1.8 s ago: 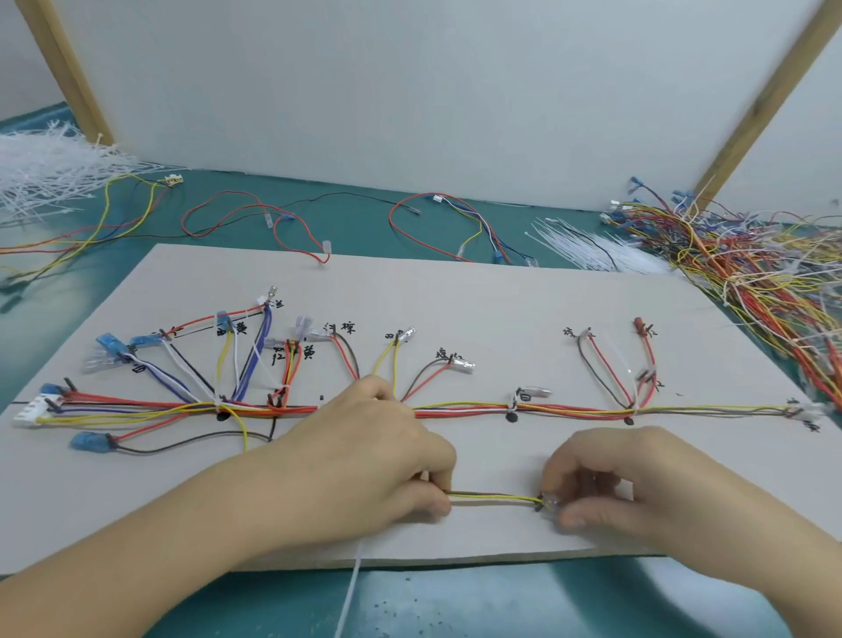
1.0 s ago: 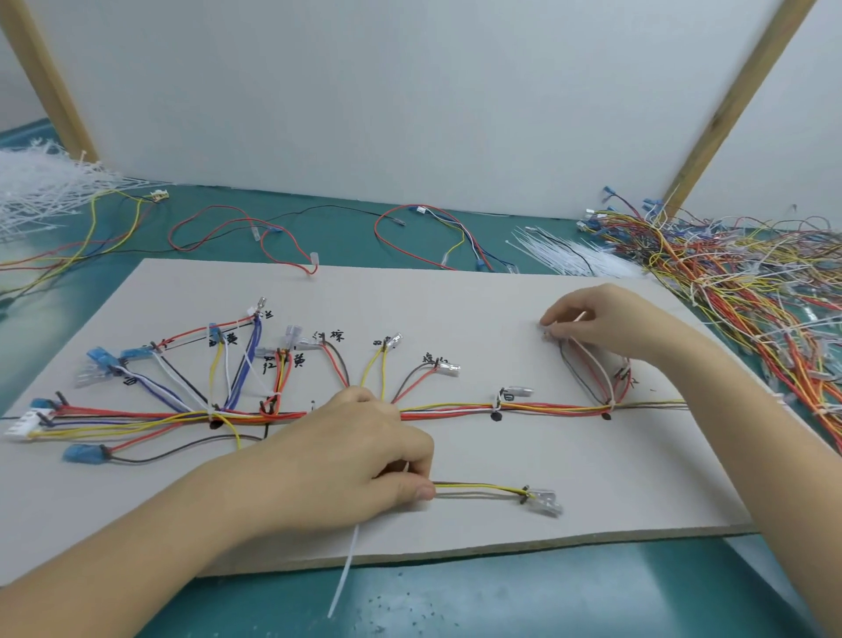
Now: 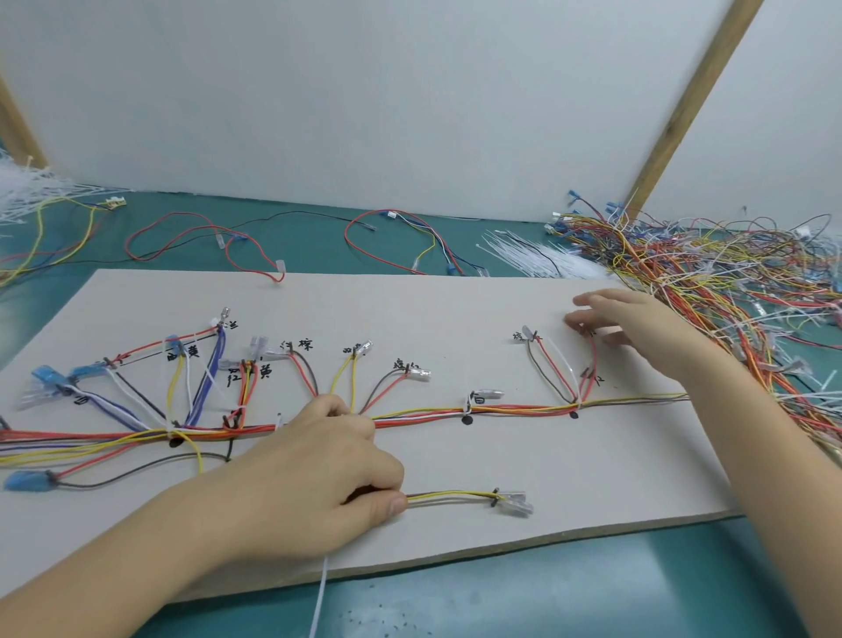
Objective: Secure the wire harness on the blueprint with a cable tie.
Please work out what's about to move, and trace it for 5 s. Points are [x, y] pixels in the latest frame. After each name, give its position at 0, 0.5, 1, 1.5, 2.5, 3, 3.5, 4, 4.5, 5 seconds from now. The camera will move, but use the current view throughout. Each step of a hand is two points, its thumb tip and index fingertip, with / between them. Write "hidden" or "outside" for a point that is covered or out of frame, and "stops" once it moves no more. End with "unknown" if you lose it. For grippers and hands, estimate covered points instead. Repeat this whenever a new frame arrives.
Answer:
multicolored wire harness: [382, 420] [383, 419] [365, 420] [365, 420] [369, 420] [407, 417] [405, 418] [433, 413] [426, 414] [363, 421]
left hand: [408, 501]/[364, 492] [407, 500]/[359, 493] [310, 418]/[357, 379] [240, 423]/[263, 371] [169, 369]/[169, 389] [221, 370]/[220, 380] [211, 369]/[210, 371] [278, 395]/[286, 360] [268, 408]/[280, 412] [317, 396]/[332, 393]
right hand: [589, 298]/[571, 303] [700, 328]/[674, 347] [696, 384]/[680, 360] [366, 459]/[321, 453] [174, 400]/[179, 403] [230, 386]/[227, 390] [250, 382]/[239, 380] [271, 408]/[267, 407] [264, 410]/[284, 411] [356, 389]/[370, 394]

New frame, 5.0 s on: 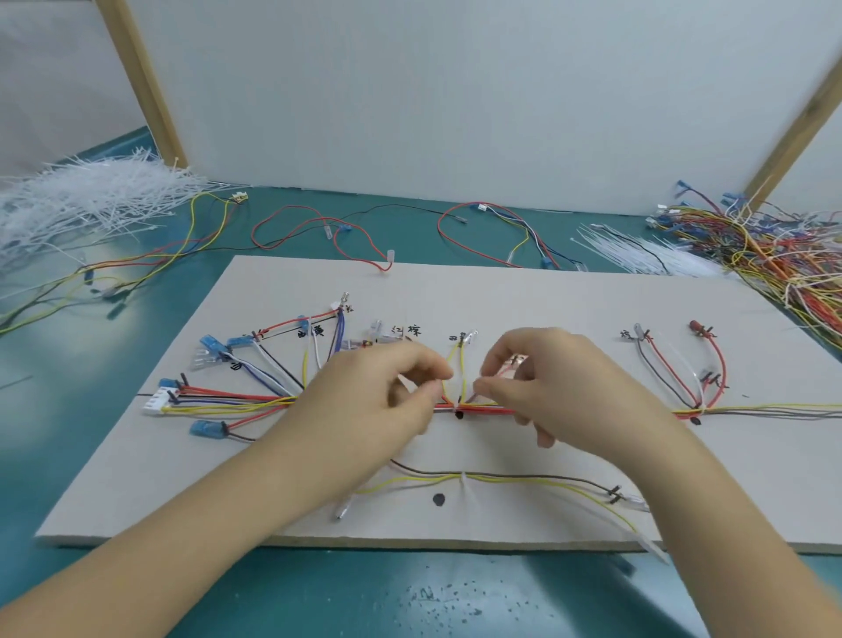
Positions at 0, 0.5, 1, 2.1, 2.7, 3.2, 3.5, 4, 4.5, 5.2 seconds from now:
multicolored wire harness: [463, 408] [570, 408] [393, 406] [515, 406] [465, 409] stops
white cable tie: [463, 487] [463, 487] [463, 487] [460, 513] [423, 454] [416, 454] [417, 450] [408, 437] [438, 462] [443, 453]
left hand: [445, 379]/[461, 377] [467, 389]/[477, 398] [570, 376]/[575, 356] [483, 380]/[521, 380] [451, 468]/[448, 489] [437, 463]/[442, 483] [441, 464]/[440, 484] [424, 456]/[433, 483] [473, 515]/[466, 491] [454, 485]/[435, 494]
right hand: [472, 376]/[485, 381] [452, 398]/[447, 399] [569, 390]/[583, 384] [455, 502]/[423, 496] [437, 482]/[433, 480] [439, 486]/[429, 492] [438, 485]/[424, 486] [603, 503]/[582, 507] [623, 502]/[611, 475] [633, 493]/[657, 493]

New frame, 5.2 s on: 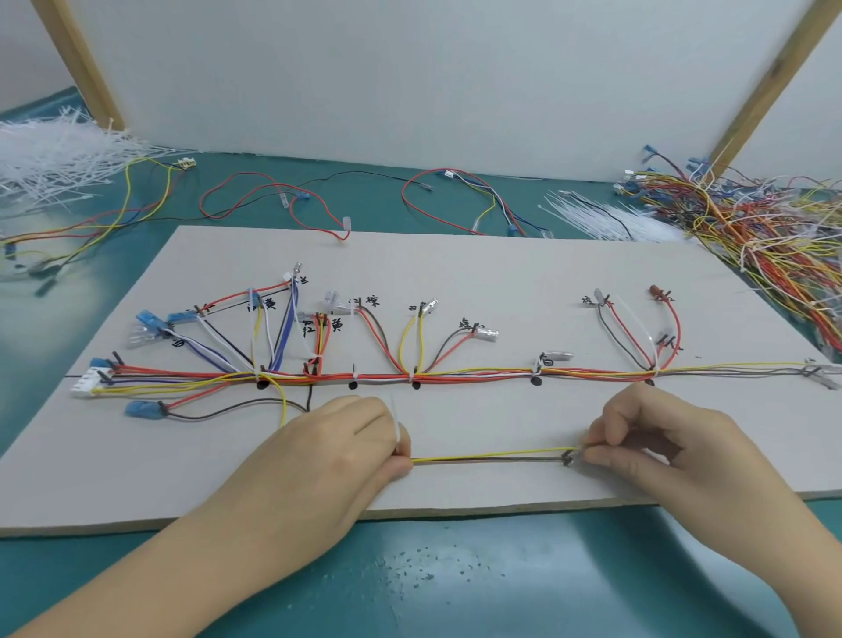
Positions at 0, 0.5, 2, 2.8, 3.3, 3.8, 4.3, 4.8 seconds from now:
multicolored wire harness: [424, 378] [423, 377] [516, 375] [415, 377] [417, 378] [425, 378] [420, 382] [416, 380]
white cable tie: [396, 424] [400, 427] [411, 401] stops
left hand: [407, 455]/[391, 464] [408, 462]/[389, 470] [544, 313]/[551, 323] [658, 326]/[613, 337] [670, 326]/[666, 338] [430, 177]/[440, 186] [314, 253]/[302, 261] [315, 226]/[292, 255]
right hand: [587, 454]/[606, 452] [579, 455]/[589, 450] [519, 364]/[523, 372] [661, 363]/[650, 358] [653, 373]/[661, 380] [615, 296]/[577, 284] [356, 294]/[364, 299] [359, 263]/[361, 274]

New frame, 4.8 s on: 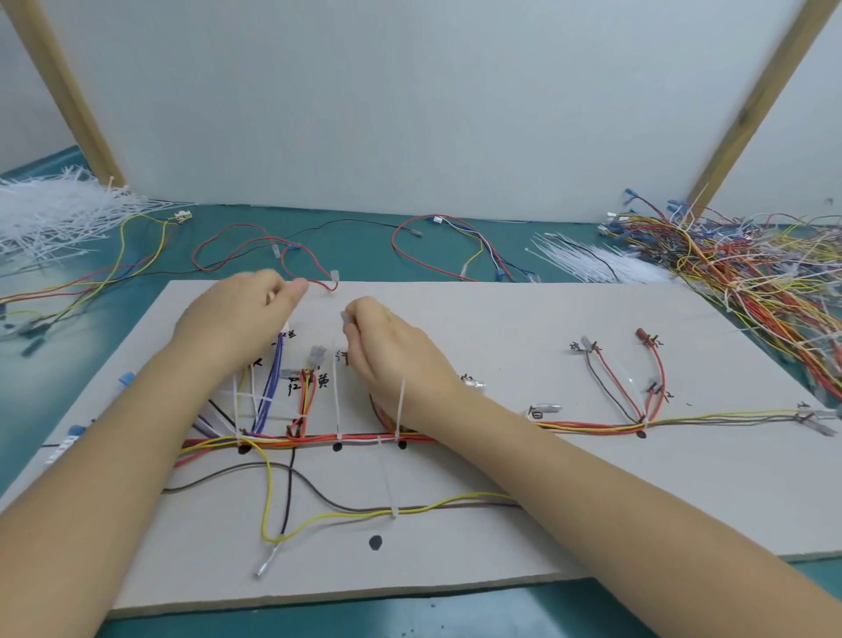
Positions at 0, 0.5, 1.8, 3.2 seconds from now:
left hand: [303, 280]/[280, 309] [263, 351]/[253, 359] [256, 336]/[249, 344] [123, 426]/[147, 390]
right hand: [344, 319]/[347, 329] [398, 361]/[388, 361] [452, 387]/[428, 366] [348, 388]/[322, 376]

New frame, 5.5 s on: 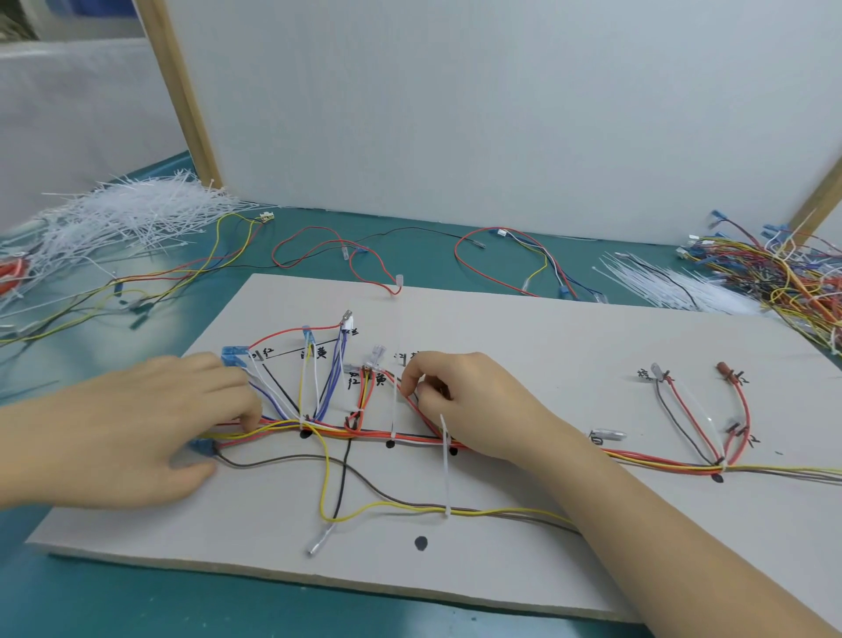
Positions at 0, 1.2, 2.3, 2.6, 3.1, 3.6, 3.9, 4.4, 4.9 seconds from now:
multicolored wire harness: [445, 442] [447, 441] [433, 442] [448, 444] [454, 447] [438, 442] [434, 442] [424, 437] [424, 436]
left hand: [220, 444]/[244, 420] [259, 420]/[293, 398] [392, 372]/[386, 343] [382, 369]/[371, 352] [384, 362]/[381, 353] [383, 361]/[378, 353] [381, 359]/[369, 357] [384, 370]/[371, 367] [385, 372]/[384, 372]
right hand: [426, 384]/[400, 393] [425, 382]/[399, 389] [420, 387]/[409, 374] [427, 379]/[425, 360] [428, 399]/[422, 372] [442, 435]/[403, 429] [442, 438]/[420, 431] [437, 427]/[426, 419] [441, 434]/[420, 422]

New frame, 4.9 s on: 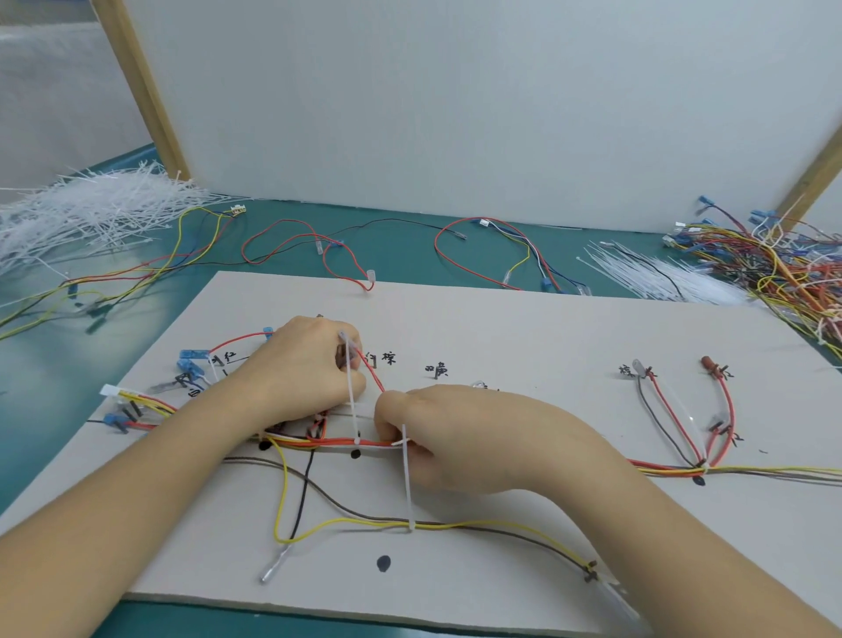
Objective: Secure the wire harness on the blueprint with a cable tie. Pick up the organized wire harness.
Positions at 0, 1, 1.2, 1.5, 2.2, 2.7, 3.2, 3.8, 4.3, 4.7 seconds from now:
multicolored wire harness: [395, 443] [381, 443] [374, 439] [369, 430] [424, 423] [432, 419] [469, 355] [494, 347] [481, 413] [471, 412]
white cable tie: [408, 481] [408, 481] [408, 481] [416, 452] [412, 479] [422, 467] [485, 459] [517, 428] [505, 463] [578, 501]
left hand: [354, 375]/[353, 376] [310, 447]/[306, 431] [275, 431]/[296, 429] [262, 438]/[267, 432] [256, 405]/[266, 398] [238, 383]/[255, 376] [312, 371]/[299, 360] [320, 321]/[311, 314] [313, 382]/[330, 293] [369, 304]/[402, 254]
right hand: [410, 441]/[390, 429] [361, 449]/[373, 433] [359, 438]/[362, 431] [362, 425]/[364, 435] [486, 419]/[502, 430] [576, 441]/[594, 432] [653, 371]/[672, 329] [736, 377]/[744, 357] [763, 429]/[756, 306] [480, 552]/[465, 442]

